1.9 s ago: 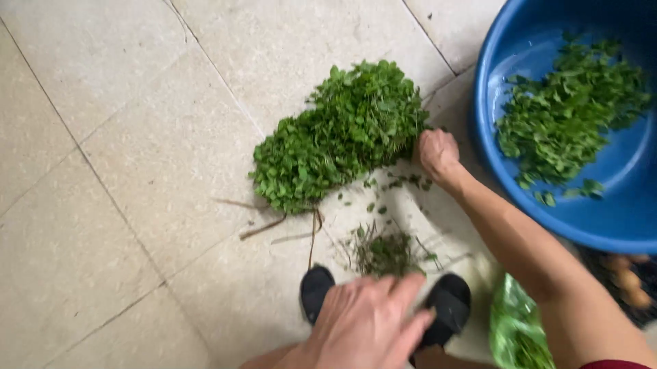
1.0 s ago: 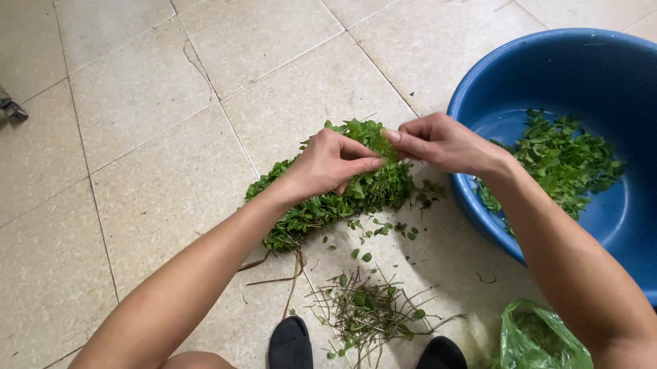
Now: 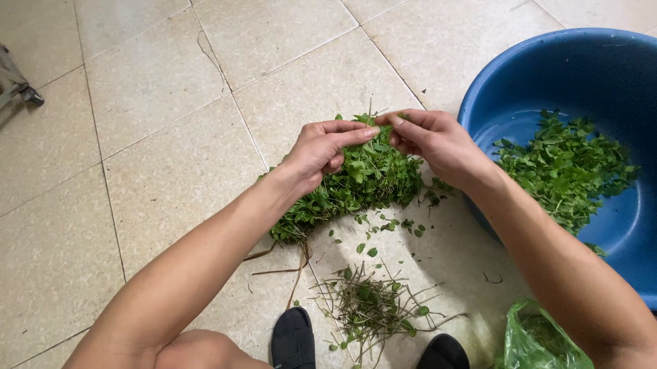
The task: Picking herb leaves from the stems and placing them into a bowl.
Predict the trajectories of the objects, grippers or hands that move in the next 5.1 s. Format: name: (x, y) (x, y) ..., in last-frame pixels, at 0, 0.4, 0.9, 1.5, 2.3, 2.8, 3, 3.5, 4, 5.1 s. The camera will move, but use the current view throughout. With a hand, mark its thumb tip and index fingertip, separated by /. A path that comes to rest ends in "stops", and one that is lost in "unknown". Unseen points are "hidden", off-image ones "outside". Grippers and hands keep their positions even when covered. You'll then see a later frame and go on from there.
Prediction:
leafy herb sprig: (378, 138) (363, 144) (363, 147) (367, 134) (384, 126) (404, 140) (396, 143) hidden hidden hidden
left hand: (369, 134)/(368, 136) (366, 125)/(362, 136) (366, 125)/(365, 130) (367, 123)/(366, 129) (390, 118)/(388, 121) (397, 133)/(392, 130) (396, 133)/(390, 131) (400, 214)/(399, 219) (389, 279)/(396, 270) (379, 167)/(384, 165)
right hand: (394, 124)/(377, 127) (370, 144)/(362, 153) (372, 143)/(369, 158) (378, 136)/(368, 149) (415, 128)/(409, 134) (504, 144)/(501, 143) (412, 151)/(397, 158) (422, 156)/(422, 171) (429, 190)/(431, 185) (389, 161)/(390, 157)

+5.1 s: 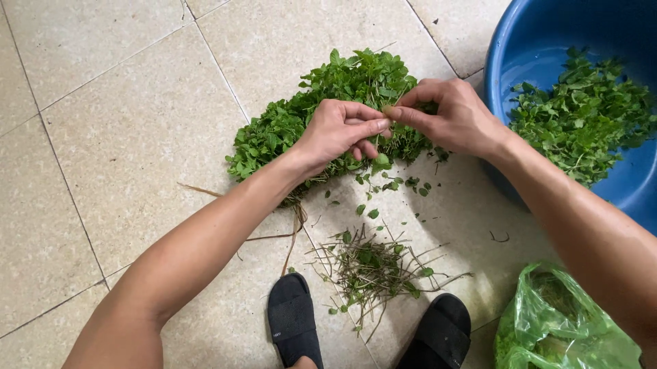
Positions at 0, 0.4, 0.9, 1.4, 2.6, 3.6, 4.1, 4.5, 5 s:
leafy herb sprig: (384, 133) (373, 132) (359, 105) (368, 97) hidden hidden hidden hidden hidden
leafy herb sprig: hidden hidden hidden hidden (396, 115) (375, 130) (369, 123) (365, 128) (370, 113)
left hand: (381, 122)/(386, 119) (387, 103)/(385, 111) (337, 52)/(346, 66) (333, 55)/(342, 64) (384, 141)/(383, 146) (371, 128)/(377, 121) (369, 124)/(370, 120) (356, 125)/(354, 121) (362, 102)/(366, 99)
right hand: (394, 115)/(393, 109) (383, 133)/(386, 135) (390, 97)/(397, 104) (378, 116)/(363, 119) (392, 102)/(398, 123) (381, 132)/(382, 143) (377, 113)/(375, 111) (393, 115)/(402, 126) (375, 108)/(371, 122)

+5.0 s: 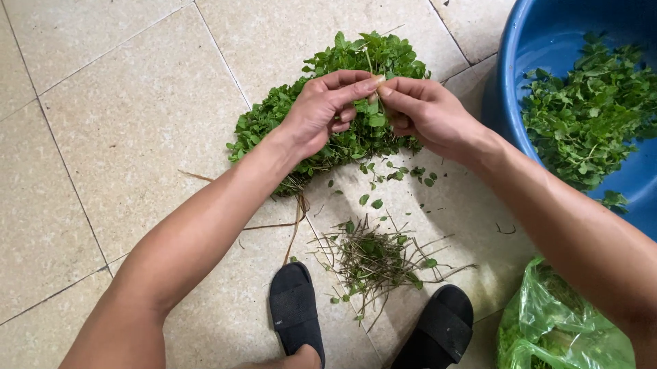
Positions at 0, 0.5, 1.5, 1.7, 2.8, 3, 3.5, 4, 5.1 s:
leafy herb sprig: (377, 97) (388, 105) hidden hidden hidden hidden hidden hidden hidden
leafy herb sprig: hidden hidden (414, 153) (393, 145) (377, 152) (382, 131) (382, 120) (391, 116) (406, 115)
left hand: (369, 85)/(373, 82) (383, 96)/(384, 93) (380, 183)/(384, 183) (385, 160)/(392, 151) (373, 149)/(376, 149) (371, 130)/(376, 129) (379, 111)/(383, 107) (376, 109)/(381, 102) (401, 93)/(403, 95)
right hand: (383, 91)/(378, 106) (386, 94)/(383, 109) (418, 149)/(421, 145) (397, 133)/(395, 132) (408, 114)/(408, 129) (396, 128)/(392, 137) (390, 115)/(384, 124) (394, 114)/(390, 120) (411, 96)/(401, 109)

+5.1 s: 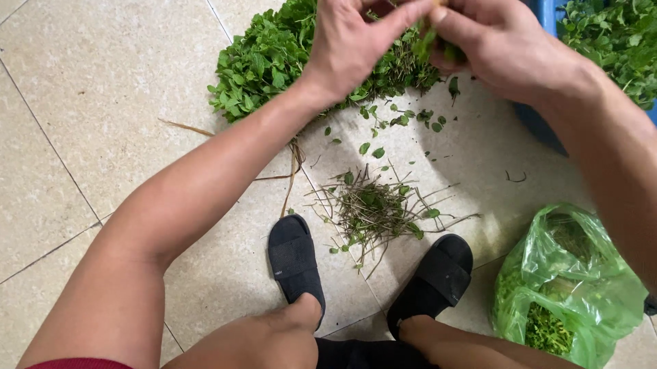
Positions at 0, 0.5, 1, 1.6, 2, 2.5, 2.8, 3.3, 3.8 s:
leafy herb sprig: hidden hidden hidden (438, 51) (405, 23) (406, 28) (407, 29) (405, 38) (409, 28)
left hand: outside/(424, 1) (410, 114)/(412, 117) (377, 168)/(387, 125) (402, 144)/(411, 142) (397, 32)/(404, 25) (394, 24)/(400, 26) (397, 29)/(400, 36) (406, 54)/(410, 51) (399, 41)/(411, 32)
right hand: (434, 3)/(421, 23) outside (483, 8)/(477, 27) (458, 41)/(455, 38) (419, 21)/(410, 25) (416, 21)/(403, 27) (421, 9)/outside (408, 24)/(401, 24) (420, 7)/(416, 7)

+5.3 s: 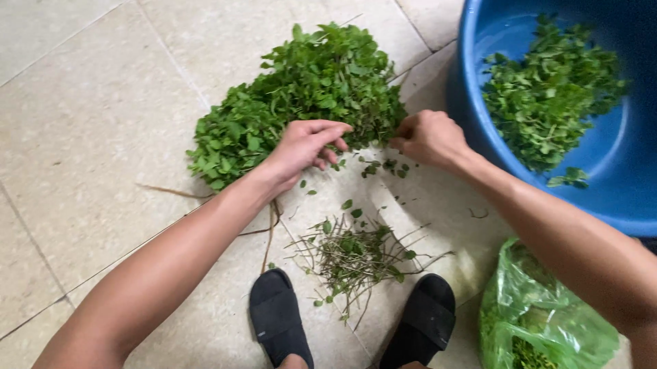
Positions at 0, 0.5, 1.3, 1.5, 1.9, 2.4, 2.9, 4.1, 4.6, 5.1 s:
brown-stemmed herb sprig: (396, 141) (354, 132) (361, 128) (363, 123) (359, 122) (352, 119) hidden hidden hidden hidden
left hand: (337, 128)/(347, 125) (355, 124)/(360, 125) (348, 113)/(354, 117) (351, 113)/(356, 115) (342, 104)/(349, 105) (343, 106)/(347, 97) (371, 217)/(353, 222) (365, 209)/(361, 182) (384, 170)/(383, 172) (343, 147)/(348, 144)
right hand: (397, 146)/(400, 138) (356, 142)/(351, 130) (360, 125)/(353, 134) (364, 114)/(354, 122) (364, 117)/(351, 120) (359, 116)/(347, 117) (374, 170)/(380, 177) (382, 196)/(379, 191) (386, 150)/(382, 141) (391, 140)/(380, 134)

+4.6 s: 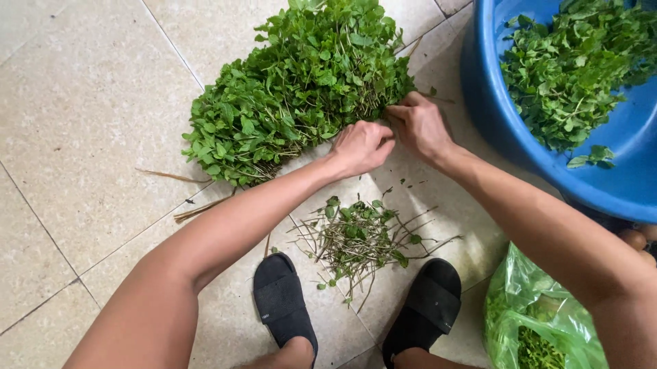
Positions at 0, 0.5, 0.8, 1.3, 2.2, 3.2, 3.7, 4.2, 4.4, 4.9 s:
leafy herb sprig: hidden hidden (386, 112) (368, 80) (370, 87) (337, 121) (349, 58) (343, 66) (353, 71) hidden
left hand: (388, 141)/(388, 144) (341, 116)/(348, 113) (341, 116)/(347, 113) (364, 90)/(368, 82) (357, 108)/(357, 100) (334, 113)/(341, 111) (337, 66)/(345, 63) (332, 50)/(348, 43) (338, 48)/(344, 54) (361, 197)/(356, 202)
right hand: (392, 118)/(387, 108) (397, 107)/(386, 100) (391, 114)/(384, 109) (372, 70)/(368, 71) (379, 46)/(375, 60) (393, 75)/(390, 83) (366, 44)/(359, 69) (357, 53)/(348, 64) (355, 57)/(349, 76) (414, 50)/(409, 66)

